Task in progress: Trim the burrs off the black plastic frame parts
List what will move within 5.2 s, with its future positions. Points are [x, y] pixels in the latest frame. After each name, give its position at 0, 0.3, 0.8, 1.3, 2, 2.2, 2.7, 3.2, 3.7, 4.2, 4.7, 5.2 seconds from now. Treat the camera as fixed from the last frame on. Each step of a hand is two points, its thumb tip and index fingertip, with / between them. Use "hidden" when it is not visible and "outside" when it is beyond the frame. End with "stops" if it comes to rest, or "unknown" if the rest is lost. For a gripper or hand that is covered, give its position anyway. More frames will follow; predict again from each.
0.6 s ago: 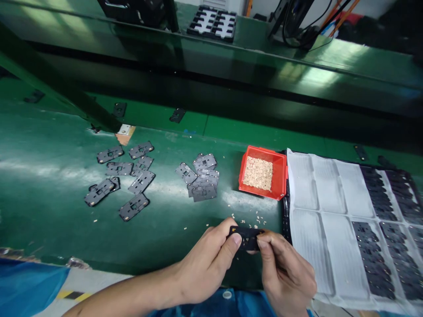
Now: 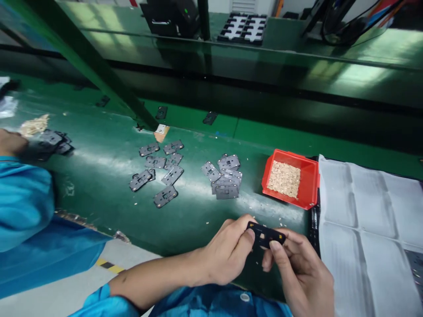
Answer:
black plastic frame part: [266, 236] [264, 234] [261, 235] [257, 235] [261, 240] [260, 241] [261, 245] [257, 245] [250, 244] [221, 196] [215, 191] hidden
stack of black plastic frame parts: [225, 186] [225, 186] [225, 186] [225, 186] [225, 186] [225, 186] [225, 186] [225, 186] [225, 186] [225, 186] [217, 184] [258, 214]
left hand: [257, 229]/[257, 245] [253, 221]/[250, 239] [251, 221]/[247, 241] [246, 214]/[243, 237] [250, 231]/[251, 251] [249, 231]/[251, 251] [249, 240]/[249, 257] [249, 233]/[245, 256] [239, 231]/[234, 249] [215, 200]/[211, 205] [214, 199]/[211, 190] [256, 218]/[238, 211]
right hand: [273, 241]/[272, 235] [271, 242]/[268, 232] [268, 243]/[265, 231] [262, 246]/[259, 229] [273, 237]/[265, 234] [272, 238]/[263, 235] [272, 237]/[264, 239] [270, 237]/[262, 240] [260, 241]/[257, 245] [230, 201]/[228, 185] [217, 192]/[220, 182] [255, 222]/[256, 221]

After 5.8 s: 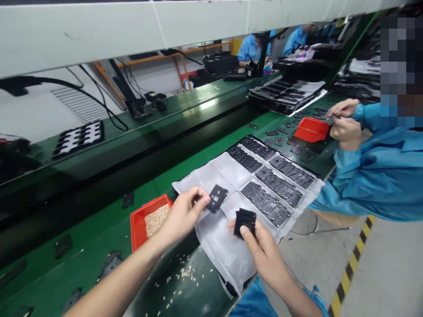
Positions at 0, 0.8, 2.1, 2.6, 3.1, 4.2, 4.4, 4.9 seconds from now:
stack of black plastic frame parts: [245, 223] [259, 199] [250, 184] [256, 182] [256, 181] [241, 174] hidden hidden
black plastic frame part: [216, 198] [241, 178] hidden hidden hidden hidden hidden hidden
black plastic frame part: hidden hidden hidden hidden hidden hidden [234, 166] [226, 161]
left hand: [212, 196]/[207, 205] [244, 173]/[241, 171] [255, 179]/[244, 177] [243, 169]/[236, 166] [249, 174]/[242, 172] [242, 172]/[239, 172] [236, 163]/[234, 164] [229, 160]/[227, 159]
right hand: [239, 225]/[232, 223] [255, 196]/[251, 200] [249, 179]/[249, 180] [257, 177]/[257, 182] [255, 176]/[256, 179] [241, 168]/[242, 171] [241, 171]/[244, 171] [239, 177]/[241, 176]

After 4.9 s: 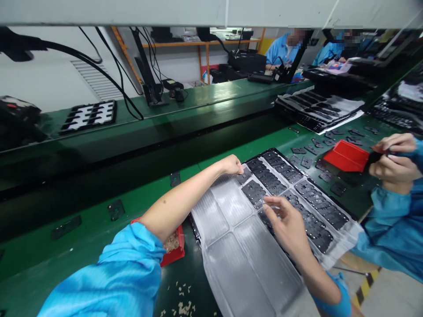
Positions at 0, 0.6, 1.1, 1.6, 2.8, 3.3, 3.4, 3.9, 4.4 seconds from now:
black plastic frame part: hidden [251, 189] [251, 188] [254, 203] [247, 245] [247, 245] [247, 241] [254, 167] [246, 170]
left hand: [247, 174]/[244, 172] [242, 172]/[239, 169] [239, 178]/[235, 179] [255, 198]/[244, 205] [226, 247]/[229, 251] [234, 249]/[228, 253] [241, 242]/[231, 245] [249, 173]/[241, 178] unknown
right hand: [262, 203]/[263, 200] [247, 191]/[246, 185] [247, 186]/[248, 182] [254, 200]/[250, 192] [244, 232]/[244, 226] [242, 233]/[243, 226] [242, 229]/[244, 221] [253, 179]/[258, 174] [249, 181]/[250, 177]

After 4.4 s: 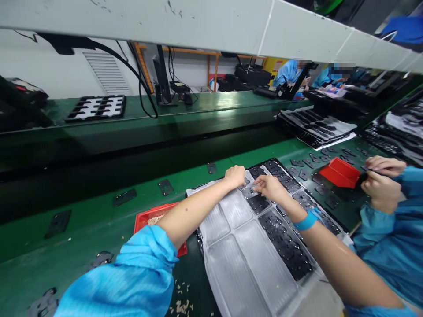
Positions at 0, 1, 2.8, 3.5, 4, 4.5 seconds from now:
black plastic frame part: [249, 176] [236, 180] hidden hidden hidden hidden
small stack of black plastic frame parts: hidden hidden [91, 283] [93, 292] outside [264, 301]
black plastic frame part: hidden hidden [64, 300] outside [208, 195] [246, 186]
right hand: [250, 187]/[251, 183] [250, 191]/[249, 185] outside [92, 301]/[94, 286] outside [258, 297]/[254, 287]

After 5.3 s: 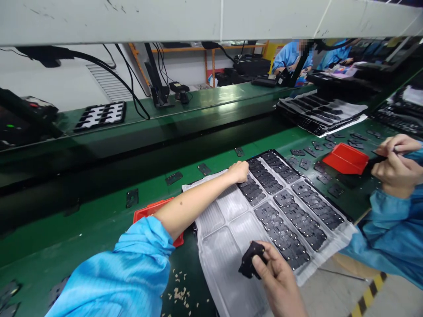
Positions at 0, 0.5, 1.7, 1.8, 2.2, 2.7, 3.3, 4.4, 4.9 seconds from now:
small stack of black plastic frame parts: [252, 260] [258, 201] [259, 193] [249, 170] [240, 172] hidden hidden hidden hidden
few black plastic frame parts: hidden hidden hidden hidden hidden hidden [226, 161] [245, 181] [283, 187]
left hand: [253, 176]/[250, 171] [256, 201]/[252, 199] [254, 189]/[249, 190] [247, 172]/[244, 173] [245, 170]/[243, 167] [242, 169]/[239, 166] [232, 162]/[229, 159] [246, 181]/[244, 178] [283, 185]/[269, 184]
right hand: [255, 253]/[251, 247] [263, 204]/[266, 199] [264, 207]/[266, 205] [263, 209]/[265, 207] [260, 218]/[259, 218] [259, 221]/[257, 222] [262, 226]/[261, 226] [264, 228]/[265, 220] [278, 192]/[272, 195]

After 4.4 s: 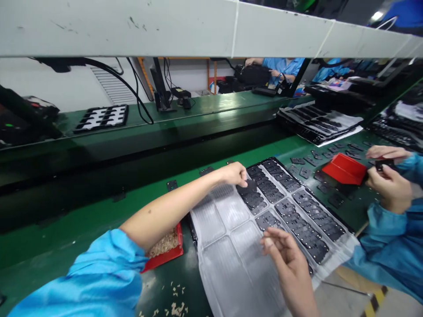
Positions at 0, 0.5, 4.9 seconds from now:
few black plastic frame parts: [247, 188] [286, 196] hidden
left hand: [248, 189]/[246, 186] [287, 195]/[272, 193] [172, 172]/[168, 169]
right hand: [267, 238]/[268, 230] [281, 202]/[274, 204] unknown

